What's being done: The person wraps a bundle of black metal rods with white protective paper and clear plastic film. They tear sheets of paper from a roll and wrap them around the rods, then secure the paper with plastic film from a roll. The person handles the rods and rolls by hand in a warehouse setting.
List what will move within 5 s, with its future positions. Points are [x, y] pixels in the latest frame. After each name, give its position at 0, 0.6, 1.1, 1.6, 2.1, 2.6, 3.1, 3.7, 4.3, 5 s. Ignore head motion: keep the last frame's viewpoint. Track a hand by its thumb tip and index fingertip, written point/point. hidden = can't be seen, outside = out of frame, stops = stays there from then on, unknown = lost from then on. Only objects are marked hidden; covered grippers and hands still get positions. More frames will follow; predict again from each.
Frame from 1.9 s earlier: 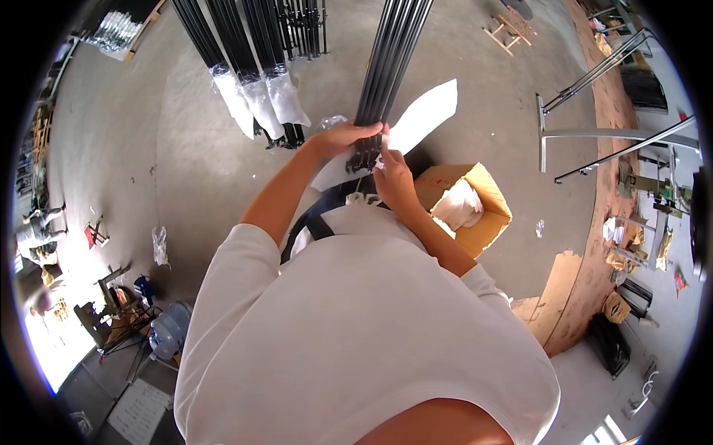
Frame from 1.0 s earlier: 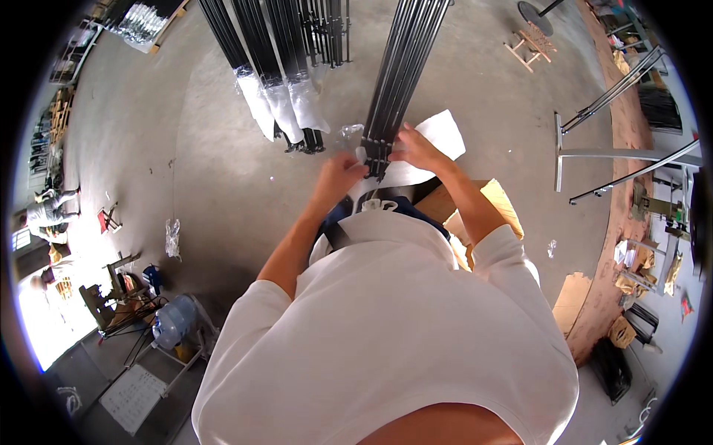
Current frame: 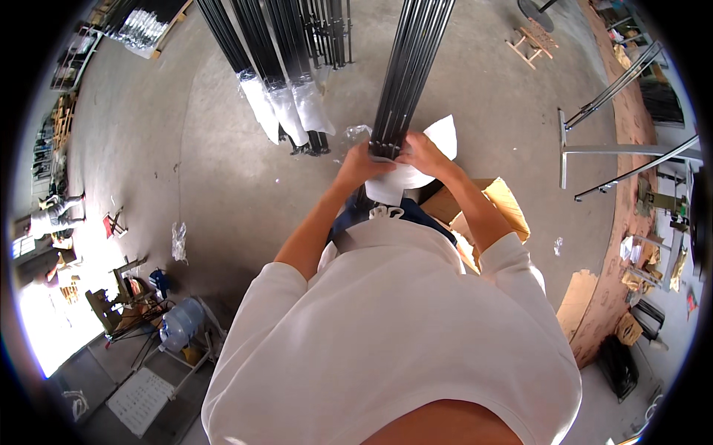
bundle of black metal rods: [408, 72] [422, 71] [420, 72] [413, 69] [411, 72] [398, 69] [394, 80] [403, 74] outside [407, 39]
white protective paper sheet: [408, 172] [435, 161] [381, 151] [362, 170] [425, 177] [411, 165] [395, 162] [389, 171] [380, 180] [377, 170]
left hand: [390, 170]/[381, 146] [407, 172]/[406, 156] [401, 174]/[386, 145] [367, 158]/[349, 148] [409, 160]/[417, 151] [401, 169]/[407, 141] [388, 152]/[378, 140] [391, 158]/[375, 116] [367, 162]/[374, 151] [356, 145]/[358, 149]
right hand: [397, 160]/[392, 140] [420, 186]/[425, 177] [398, 179]/[395, 164] [394, 172]/[392, 159] [406, 170]/[402, 161] [400, 201]/[393, 171] [407, 161]/[401, 151] [385, 147]/[371, 149] [378, 169]/[370, 170] [368, 167]/[365, 162]

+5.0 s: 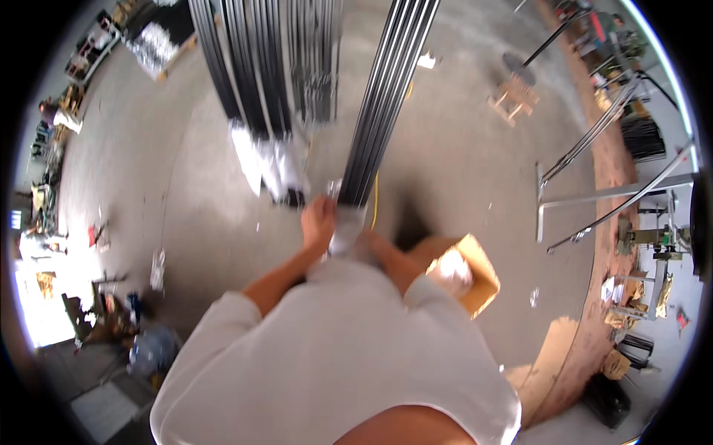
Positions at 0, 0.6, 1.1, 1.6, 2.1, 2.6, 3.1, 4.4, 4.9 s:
bundle of black metal rods: [384, 102] [384, 130] [385, 115] [428, 25] [417, 40] [442, 4] [407, 127] [420, 129] [420, 129]
white protective paper sheet: [348, 227] [349, 232] [348, 230] [364, 226] [360, 213] [360, 215] hidden [367, 230] [367, 230]
roll of clear plastic film: hidden hidden hidden hidden hidden [368, 127] [367, 241] [388, 235] [401, 233]
left hand: [328, 202]/[330, 206] [334, 206]/[333, 208] [337, 214]/[339, 202] [365, 217]/[357, 201] [360, 214]/[352, 198] [362, 211]/[346, 201] [351, 215]/[357, 215] [359, 207]/[356, 206] [371, 191]/[369, 192]
right hand: [340, 223]/[338, 218] [347, 221]/[345, 214] [346, 225]/[344, 221] outside unknown

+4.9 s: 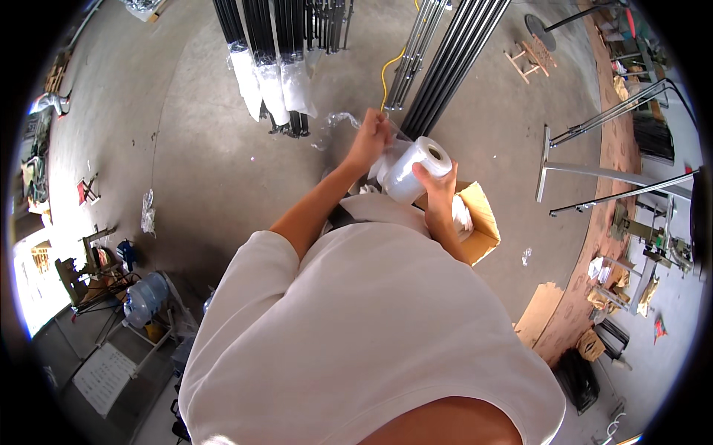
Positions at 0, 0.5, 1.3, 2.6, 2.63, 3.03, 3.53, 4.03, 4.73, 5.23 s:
bundle of black metal rods: [455, 65] [455, 65] [465, 53] [441, 74] [443, 74] [443, 73] [447, 63] [458, 57] [456, 66] [457, 66]
white protective paper sheet: [385, 165] [385, 165] [402, 163] [407, 187] [408, 186] [416, 189] stops
roll of clear plastic film: [417, 170] [418, 170] [430, 167] [380, 127] [379, 127] [371, 138] [367, 141] [372, 141] [369, 191] [378, 179]
left hand: [387, 123]/[385, 123] [381, 126]/[377, 125] [410, 124]/[406, 120] [386, 156]/[392, 166] [387, 158]/[393, 166] [377, 161]/[350, 140] [384, 154]/[362, 121] [383, 151]/[371, 123] [374, 199]/[367, 170] [386, 189]/[381, 158]
right hand: [413, 166]/[436, 154] [417, 164]/[437, 152] [434, 157]/[447, 150] [393, 136]/[378, 101] [393, 137]/[376, 102] [387, 143]/[362, 112] [436, 133]/[413, 110] [405, 160]/[405, 159] [407, 152]/[412, 155] [406, 153]/[411, 154]

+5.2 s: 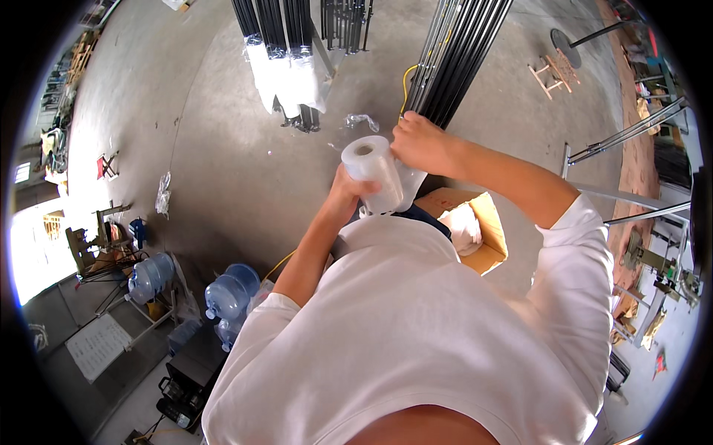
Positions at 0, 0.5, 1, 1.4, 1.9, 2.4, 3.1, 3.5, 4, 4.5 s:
bundle of black metal rods: [462, 65] [447, 68] [439, 92] [430, 95] [430, 89] [411, 80] [418, 79] [422, 81] [394, 73] [407, 63]
white protective paper sheet: [411, 184] [411, 184] [411, 184] [411, 184] [411, 184] [411, 184] [373, 166] [369, 167] [342, 147] [360, 126]
roll of clear plastic film: [372, 174] [393, 178] [419, 191] [419, 187] [387, 119] [344, 141] [339, 138] [334, 158] [396, 210] [342, 160]
left hand: [378, 183]/[379, 154] [402, 209]/[385, 159] [420, 212]/[406, 166] [415, 130]/[414, 125] [418, 135]/[420, 141] [348, 154]/[344, 118] [338, 163]/[352, 128] [325, 181]/[351, 143] [359, 243]/[410, 202] [331, 192]/[345, 131]
right hand: [406, 151]/[411, 152] [400, 134]/[398, 129] [411, 207]/[440, 181] [408, 192]/[435, 167] [410, 131]/[407, 118] [355, 144]/[339, 122] [371, 152]/[368, 129] [369, 149]/[369, 136] [349, 130]/[342, 122] [368, 117]/[356, 121]

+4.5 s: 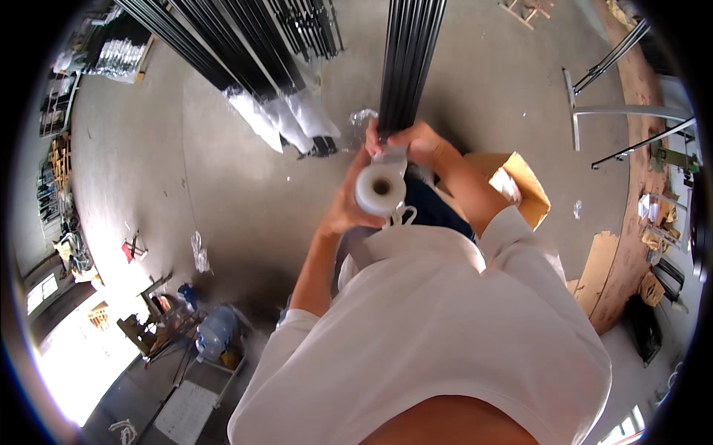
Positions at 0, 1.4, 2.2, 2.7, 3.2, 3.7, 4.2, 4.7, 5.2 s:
bundle of black metal rods: [409, 67] hidden outside stops
white protective paper sheet: [393, 158] hidden [349, 120] stops
roll of clear plastic film: [381, 189] [328, 128] [362, 146] [378, 152] [374, 136] [331, 155] [352, 153] [403, 180] [390, 210]
left hand: [384, 226]/[371, 156] [338, 147]/[326, 112] [377, 174]/[358, 122] [388, 177]/[370, 131] [378, 161]/[378, 135] [319, 151]/[343, 133] [348, 146]/[374, 137] [386, 164]/[416, 170] [371, 200]/[397, 198]
right hand: [396, 143]/[382, 148] outside outside outside [401, 306]/[328, 315] [442, 172]/[433, 155] [450, 190]/[446, 178] [464, 218]/[450, 221] [466, 215]/[463, 214]

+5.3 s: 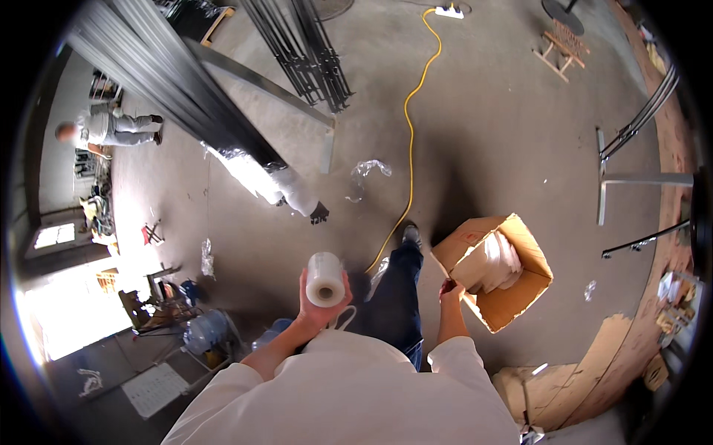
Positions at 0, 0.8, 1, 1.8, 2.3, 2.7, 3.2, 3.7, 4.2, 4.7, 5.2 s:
roll of clear plastic film: [325, 280] [269, 335] [269, 347] [226, 317] [179, 239] [159, 176] [162, 128] [168, 78] [206, 22] outside outside
open cardboard box of paper sheets: [494, 270] [317, 288] [280, 310] [148, 283] [114, 185] [133, 120] [162, 68] [192, 17] outside outside outside
left hand: [305, 268]/[337, 269] [258, 336]/[267, 325] [263, 348]/[265, 337] [221, 315]/[222, 305] [175, 241]/[175, 228] [156, 175]/[159, 166] [160, 125]/[165, 118] [166, 77]/[172, 69] [203, 20]/[211, 15] outside outside
right hand: [454, 280]/[450, 278] [399, 295]/[397, 300] [366, 300]/[362, 305] [240, 259]/[242, 262] [198, 186]/[199, 191] [201, 129]/[202, 132] [222, 80]/[224, 84] [250, 36]/[249, 41] outside outside [411, 4]/[411, 4]

